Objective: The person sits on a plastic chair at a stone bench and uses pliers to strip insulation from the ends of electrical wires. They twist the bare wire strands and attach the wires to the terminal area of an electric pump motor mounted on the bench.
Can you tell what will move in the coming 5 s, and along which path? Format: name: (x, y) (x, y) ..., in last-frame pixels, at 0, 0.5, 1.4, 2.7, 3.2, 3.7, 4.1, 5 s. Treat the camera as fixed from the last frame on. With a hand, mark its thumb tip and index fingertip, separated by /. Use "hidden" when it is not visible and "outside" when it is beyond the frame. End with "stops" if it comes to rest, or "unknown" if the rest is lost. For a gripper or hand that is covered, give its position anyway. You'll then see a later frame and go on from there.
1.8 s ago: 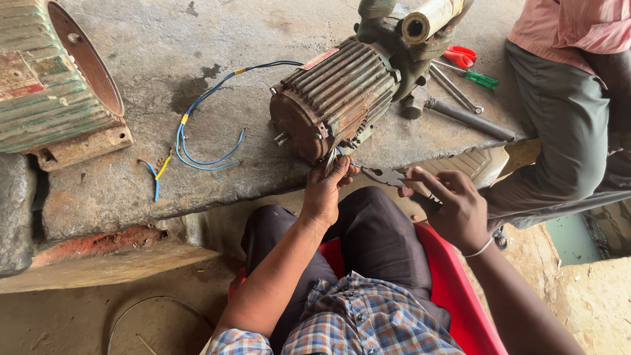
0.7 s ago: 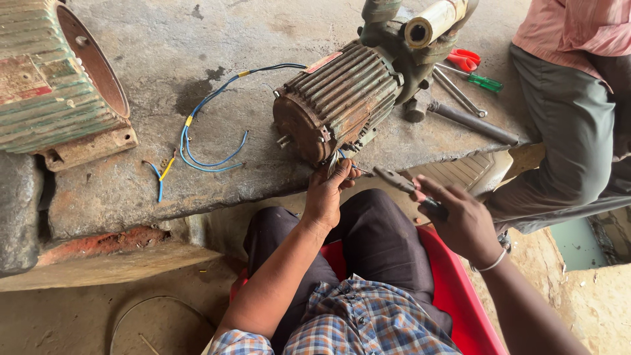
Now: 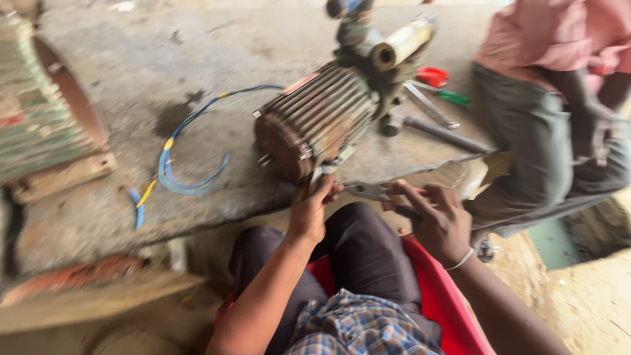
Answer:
red and black handled pliers: (389, 196) (385, 211) (391, 196) (394, 197) (400, 209) (365, 198) (366, 198) (368, 211)
right hand: (411, 213)/(401, 184) (396, 236)/(393, 206) (397, 209)/(403, 182) (406, 212)/(400, 186) (411, 237)/(401, 205) (370, 214)/(377, 189) (371, 216)/(376, 191) (374, 238)/(379, 202)

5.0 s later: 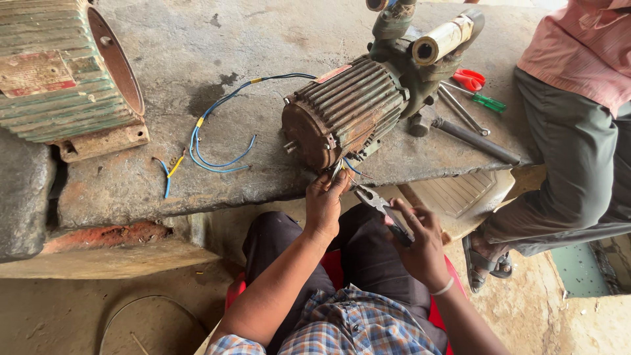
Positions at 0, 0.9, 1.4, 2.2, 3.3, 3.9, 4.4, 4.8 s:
right hand: (388, 237)/(397, 202) (382, 228)/(386, 201) (381, 227)/(391, 196) (396, 238)/(375, 228) (380, 233)/(385, 205) (384, 228)/(398, 199) (387, 230)/(393, 201) (392, 251)/(386, 221)

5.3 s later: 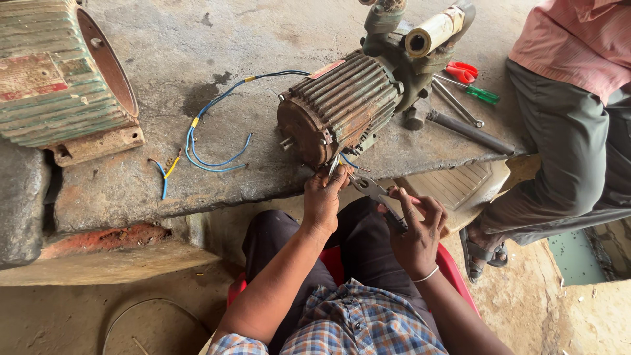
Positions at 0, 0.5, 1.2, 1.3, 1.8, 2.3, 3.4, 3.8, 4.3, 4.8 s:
red and black handled pliers: (383, 198) (383, 200) (371, 220) (374, 219) (388, 191) (377, 205) (432, 156) stops
left hand: (342, 168)/(348, 168) (342, 168)/(348, 167) (336, 169)/(343, 169) (336, 169)/(343, 169) (340, 168)/(347, 168) (340, 166)/(346, 167) (317, 186)/(315, 173) (321, 187)/(323, 185) (314, 200)/(314, 193) (309, 201)/(307, 194)
right hand: (390, 218)/(400, 189) (386, 220)/(395, 193) (382, 258)/(363, 237) (389, 257)/(370, 237) (388, 215)/(405, 187) (387, 231)/(379, 207) (373, 226)/(369, 213) (369, 226)/(364, 214) (356, 206)/(350, 198) (357, 187)/(361, 185)

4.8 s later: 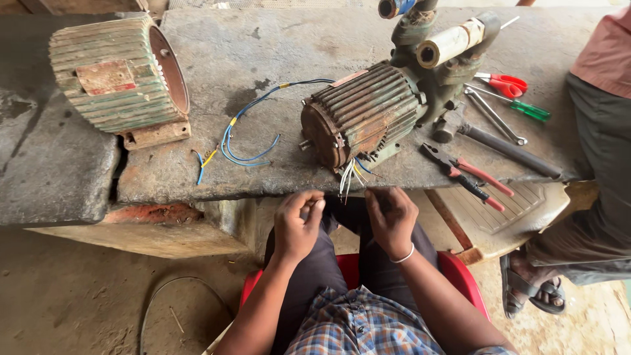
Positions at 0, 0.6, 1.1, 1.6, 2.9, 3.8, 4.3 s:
left hand: (319, 202)/(319, 196) (350, 184)/(357, 178) (352, 178)/(354, 171) (349, 180)/(363, 173) (350, 179)/(359, 173) (349, 178)/(353, 173) (347, 179)/(360, 172)
right hand: (370, 194)/(373, 193) (370, 188)/(372, 185) (367, 178)/(367, 176) (370, 177)/(367, 176) (365, 183)/(367, 176) stops

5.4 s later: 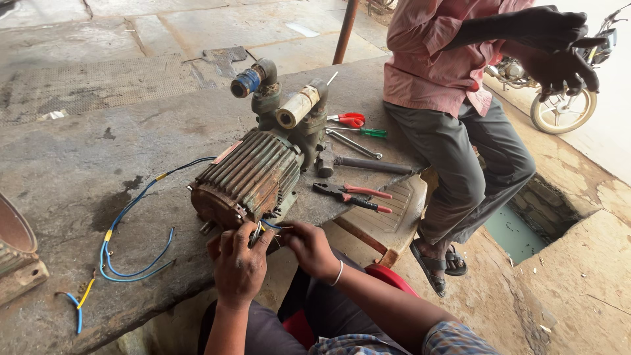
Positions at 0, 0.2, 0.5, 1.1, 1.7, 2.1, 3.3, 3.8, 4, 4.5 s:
right hand: (287, 239)/(280, 227) (276, 249)/(279, 232) (276, 243)/(277, 232) (278, 238)/(279, 233) (290, 233)/(293, 232) (276, 238)/(273, 231) (283, 233)/(280, 235) (279, 239)/(279, 230) (278, 240)/(278, 234) (282, 244)/(283, 229)

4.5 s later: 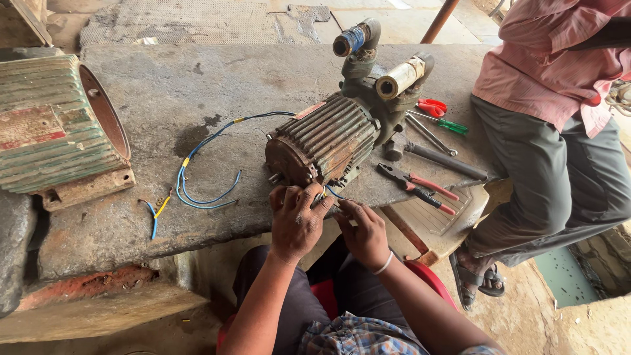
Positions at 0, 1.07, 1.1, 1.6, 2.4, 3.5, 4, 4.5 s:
left hand: (323, 205)/(330, 196) (324, 203)/(331, 196) (324, 203)/(331, 197) (322, 204)/(331, 195) (312, 204)/(316, 200) (315, 220)/(323, 217) (342, 206)/(337, 197) (336, 199)/(337, 190)
right hand: (338, 216)/(342, 201) (341, 211)/(342, 208) (340, 211)/(342, 209) (336, 218)/(340, 204) (358, 208)/(347, 207) (351, 213)/(358, 196) (348, 209)/(347, 203) (350, 206)/(351, 199)

